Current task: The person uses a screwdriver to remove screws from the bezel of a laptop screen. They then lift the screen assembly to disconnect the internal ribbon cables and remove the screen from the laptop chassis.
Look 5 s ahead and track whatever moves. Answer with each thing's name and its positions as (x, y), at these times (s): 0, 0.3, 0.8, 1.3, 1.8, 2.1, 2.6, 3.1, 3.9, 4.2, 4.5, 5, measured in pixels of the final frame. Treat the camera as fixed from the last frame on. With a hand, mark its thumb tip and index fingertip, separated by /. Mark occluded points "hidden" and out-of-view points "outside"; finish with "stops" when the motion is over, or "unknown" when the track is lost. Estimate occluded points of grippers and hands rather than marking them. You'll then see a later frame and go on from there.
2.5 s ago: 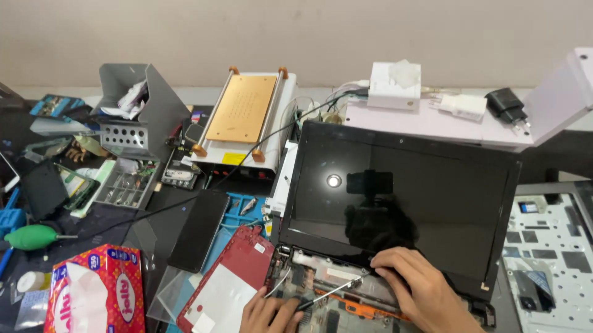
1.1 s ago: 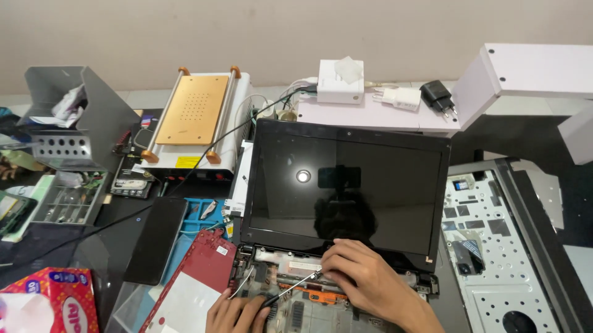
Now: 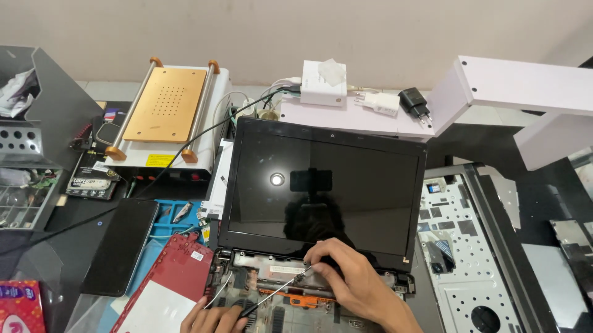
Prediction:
right hand: (316, 268)/(316, 263) (321, 260)/(325, 261) (307, 287)/(304, 272) (319, 273)/(314, 267) (308, 290)/(297, 280) (306, 294)/(300, 279) (308, 292)/(302, 278) (308, 290)/(300, 275) (315, 274)/(309, 263) (315, 274)/(309, 266) (310, 286)/(306, 277) (302, 292)/(297, 282)

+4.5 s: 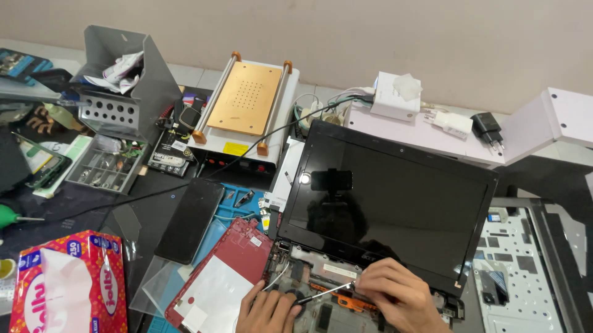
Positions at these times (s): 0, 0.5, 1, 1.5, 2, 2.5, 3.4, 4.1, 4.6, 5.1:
black-handled screwdriver: (320, 294) (321, 292) (318, 293) (318, 294) (317, 293) (314, 294) (298, 290) (296, 287) (299, 288) (301, 283)
left hand: (296, 307)/(292, 299) (295, 307)/(294, 298) (292, 306)/(290, 299) (291, 307)/(290, 301) (291, 307)/(289, 301) (288, 305)/(286, 299) (275, 297)/(270, 296) (272, 297)/(266, 293) (277, 296)/(271, 292) (275, 296)/(271, 291)
right hand: (363, 291)/(361, 282) (356, 295)/(353, 284) (358, 299)/(357, 285) (361, 296)/(358, 281) (360, 297)/(366, 289) (364, 294)/(367, 287) (386, 275)/(384, 273) (385, 278)/(383, 274) (385, 280)/(385, 275) (411, 266)/(405, 258)

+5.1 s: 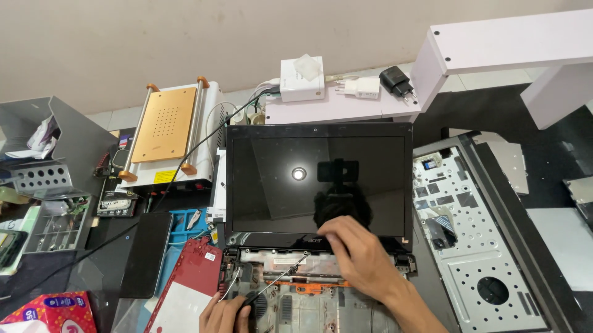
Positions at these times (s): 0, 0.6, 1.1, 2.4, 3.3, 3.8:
black-handled screwdriver: (270, 284) (272, 283) hidden (271, 296) (280, 299) (256, 287)
black laptop screen assembly: (319, 186) (318, 186) (308, 194) (345, 254) (338, 258) (340, 259)
right hand: (332, 240)/(325, 234) (405, 185)/(413, 164) (392, 195)/(413, 175) (438, 246)/(431, 247) (427, 244)/(423, 248) (407, 253)/(413, 247)

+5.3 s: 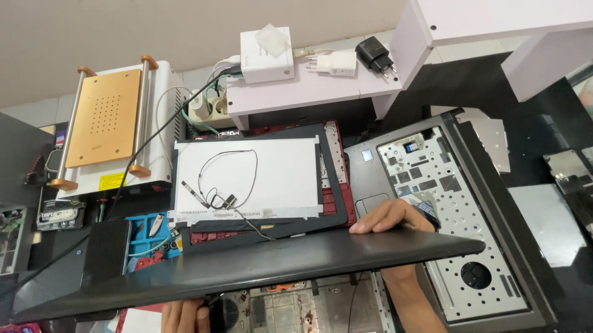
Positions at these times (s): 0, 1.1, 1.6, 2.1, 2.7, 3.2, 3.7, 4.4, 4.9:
black-handled screwdriver: hidden (226, 294) (265, 306) (304, 318) (382, 292) (391, 285) (401, 300) (399, 297) (400, 292)
black laptop screen assembly: (264, 262) (252, 266) (258, 261) (261, 262) (268, 260) (273, 257) stops
right hand: (387, 232)/(379, 227) (390, 232)/(386, 227) (388, 215)/(382, 224) (382, 228)/(372, 224) (370, 213)/(370, 221) (372, 216)/(371, 223) (369, 225)/(369, 226) (379, 224)/(371, 219) (360, 217)/(367, 219)

